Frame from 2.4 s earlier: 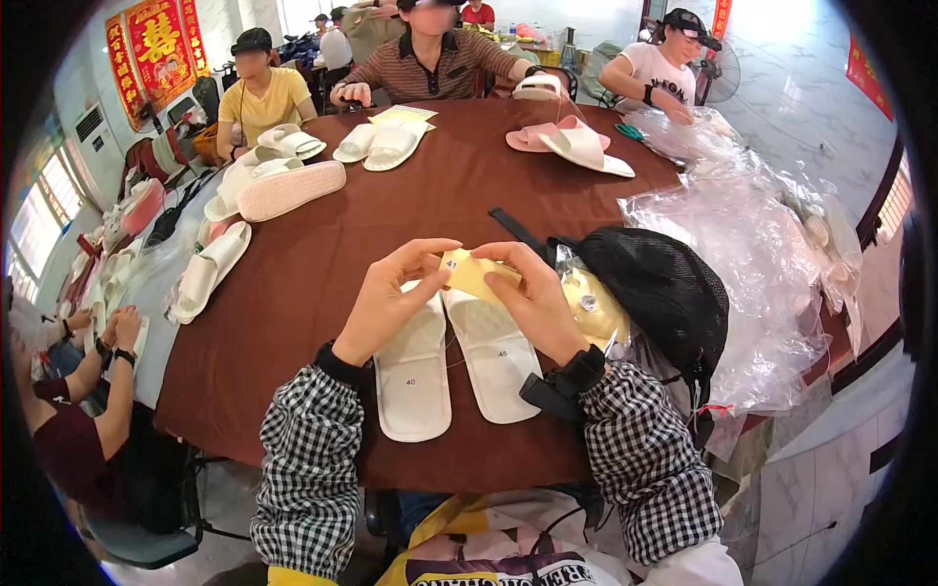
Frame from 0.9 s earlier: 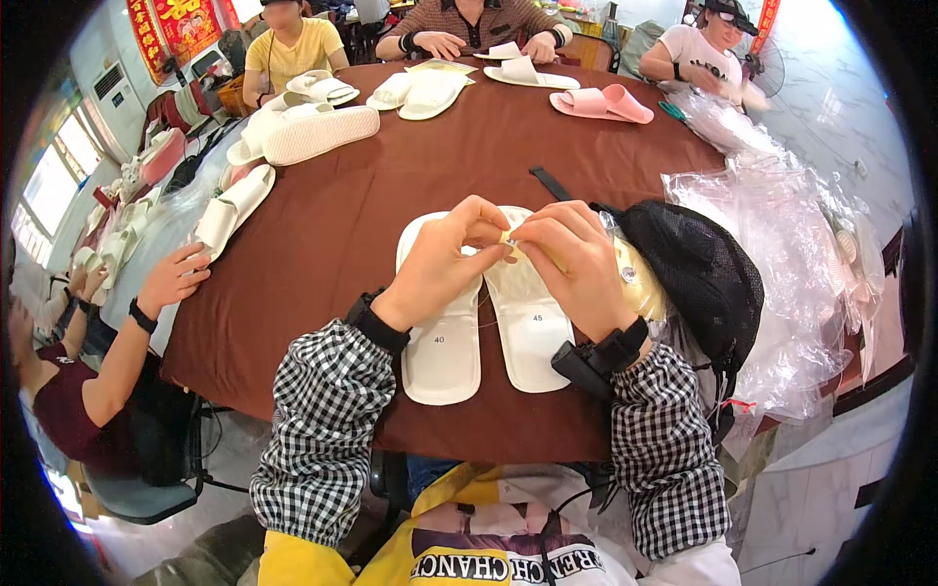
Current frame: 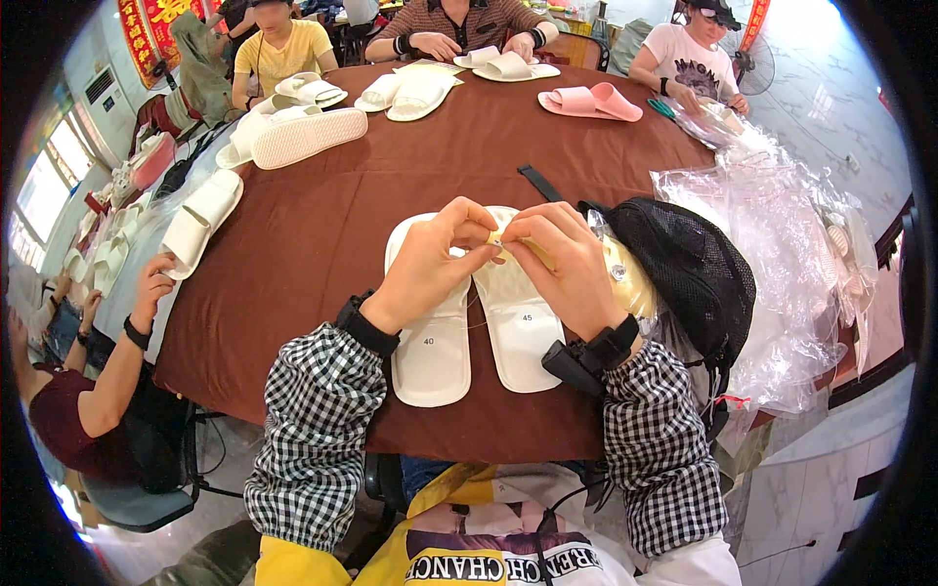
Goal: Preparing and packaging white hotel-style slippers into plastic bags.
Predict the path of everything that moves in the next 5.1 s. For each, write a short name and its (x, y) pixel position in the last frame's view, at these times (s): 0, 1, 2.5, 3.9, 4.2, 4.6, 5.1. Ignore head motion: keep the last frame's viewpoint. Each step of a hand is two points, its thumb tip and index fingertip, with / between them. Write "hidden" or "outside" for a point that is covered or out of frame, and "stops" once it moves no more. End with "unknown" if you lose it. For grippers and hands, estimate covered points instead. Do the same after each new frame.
yellow sticker sheet: (516, 246) (474, 190) hidden (475, 202) (475, 203) (467, 206) (465, 208)
small size 41 sticker: (495, 240) (529, 318) (526, 317) stops
left hand: (496, 249)/(491, 227) (440, 198)/(435, 164) unknown
right hand: (512, 246)/(518, 239) (536, 312)/(536, 307) (531, 302)/(536, 294) (529, 315)/(537, 302) (527, 314)/(537, 297) (519, 313)/(529, 299) (517, 320)/(530, 302)

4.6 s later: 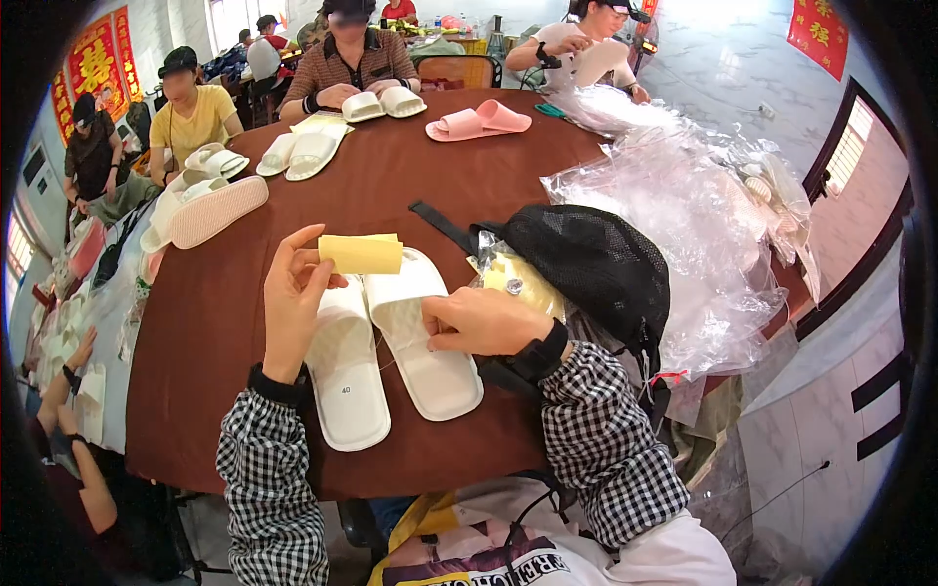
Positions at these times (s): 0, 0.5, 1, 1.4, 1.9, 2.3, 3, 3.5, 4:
yellow sticker sheet: (361, 253) (360, 256) (401, 286) (412, 292) (448, 264) (436, 285) (423, 293) (400, 292) hidden
white slipper: (346, 363) (346, 363) (346, 363) (346, 363) (346, 363) (346, 363) (328, 323) (284, 347) (202, 316)
white slipper: (421, 334) (421, 334) (421, 334) (421, 334) (421, 334) (425, 335) (409, 339) (351, 337) (230, 333)
left hand: (328, 263)/(323, 228) (328, 266)/(322, 230) (368, 286)/(365, 239) (387, 306)/(392, 260) (362, 278)/(370, 250) (373, 294)/(385, 265) (393, 399)/(403, 354) (373, 421)/(377, 368) (251, 381)/(249, 348)
right hand: (433, 343)/(441, 328) (432, 350)/(443, 331) (422, 273)/(421, 238) (410, 309)/(398, 280) (435, 283)/(437, 254) (437, 298)/(419, 257) (408, 322)/(415, 269) (383, 309)/(390, 281) (265, 335)/(267, 317)

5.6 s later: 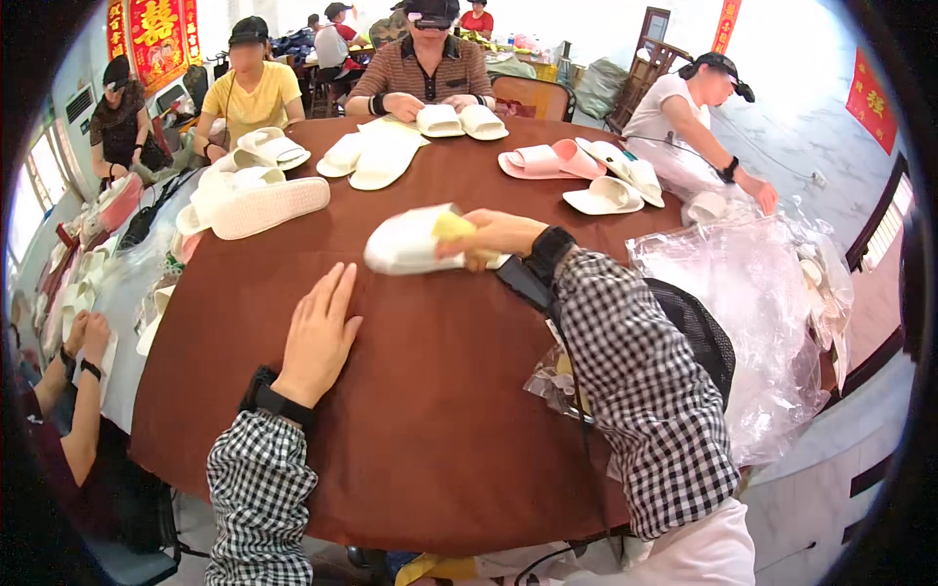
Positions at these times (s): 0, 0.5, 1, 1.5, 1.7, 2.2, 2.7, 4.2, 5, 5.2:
yellow sticker sheet: (453, 229) (568, 216) (546, 192) (634, 320) (600, 344) (523, 356) (513, 321) (512, 355) (614, 305) (608, 330)
white slipper: (425, 242) (413, 313) (402, 323) (438, 364) (438, 355) (436, 328) (434, 314) (484, 349) (481, 358) (481, 358)
white slipper: (602, 198) (611, 199) (516, 188) (453, 342) (449, 356) (424, 397) (436, 389) (409, 368) (395, 375) (395, 375)
left hand: (355, 316)/(357, 272) (379, 338)/(376, 287) (383, 337)/(387, 293) (395, 321)/(402, 276) (341, 268)/(352, 244) (375, 321)/(376, 276) (411, 358)/(427, 303) (447, 316)/(449, 274) (434, 328)/(439, 287) (433, 329)/(438, 287)
right hand: (460, 230)/(459, 234) (570, 224)/(574, 221) (538, 200)/(533, 193) (608, 304)/(590, 327) (569, 350)/(564, 365) (495, 375)/(498, 376) (509, 328)/(501, 303) (508, 368)/(512, 355) (595, 327)/(597, 315) (601, 349)/(607, 339)

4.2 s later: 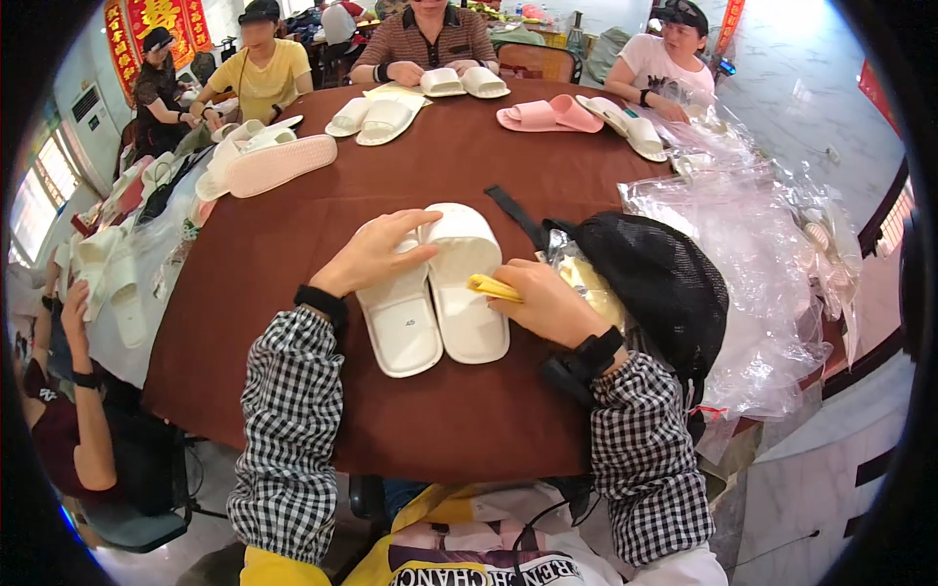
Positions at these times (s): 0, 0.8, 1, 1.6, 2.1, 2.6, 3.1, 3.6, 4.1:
yellow sticker sheet: (494, 289) (588, 235) (587, 263) (569, 268) (555, 267) (555, 273) (553, 277) (542, 299) (544, 311)
white slipper: (397, 303) (378, 309) stops
left hand: (431, 253)/(434, 216) (419, 265)/(424, 228) (419, 265)/(423, 227) (416, 267)/(421, 229) (412, 267)/(421, 226) (416, 267)/(423, 227) (421, 266)/(426, 229) (411, 282)/(416, 238) (413, 298)/(424, 244)
right hand: (490, 300)/(494, 290) (568, 255)/(572, 245) (580, 281)/(588, 273) (565, 285)/(577, 276) (561, 281)/(568, 272) (563, 288)/(571, 276) (563, 291)/(568, 279) (557, 308)/(561, 287) (560, 320)/(566, 302)

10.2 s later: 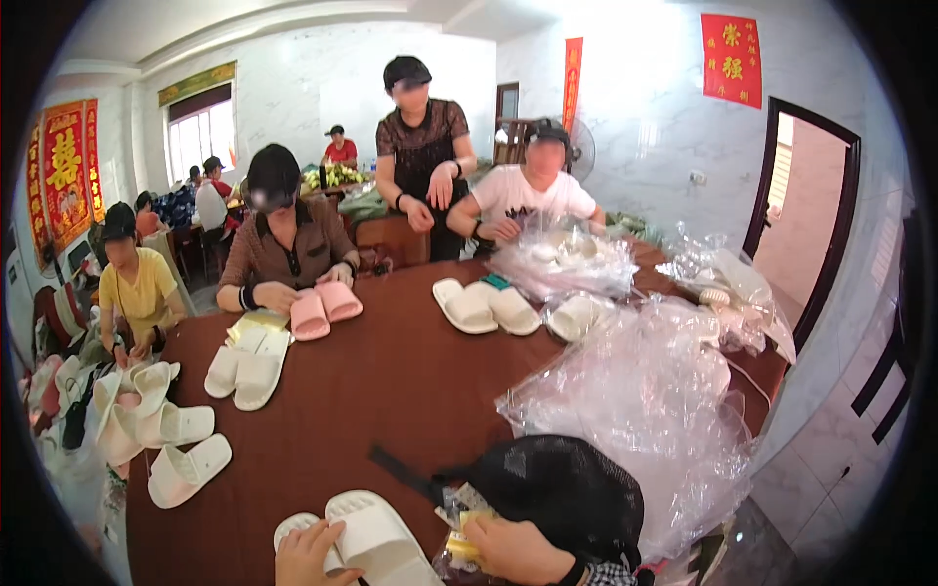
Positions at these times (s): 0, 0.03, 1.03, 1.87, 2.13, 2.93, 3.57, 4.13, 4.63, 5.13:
yellow sticker sheet: (463, 546) (461, 543) (458, 563) (434, 578) (439, 562) (452, 563) (431, 565) (432, 547) (394, 580) (345, 532)
right hand: (475, 552)/(471, 532) (475, 552)/(471, 532) (467, 566)/(440, 550) outside/(395, 548) (440, 569)/(417, 542) (454, 575)/(423, 550) (442, 572)/(416, 551) (417, 557)/(402, 538) (392, 585)/(382, 566) (700, 435)/(741, 384)

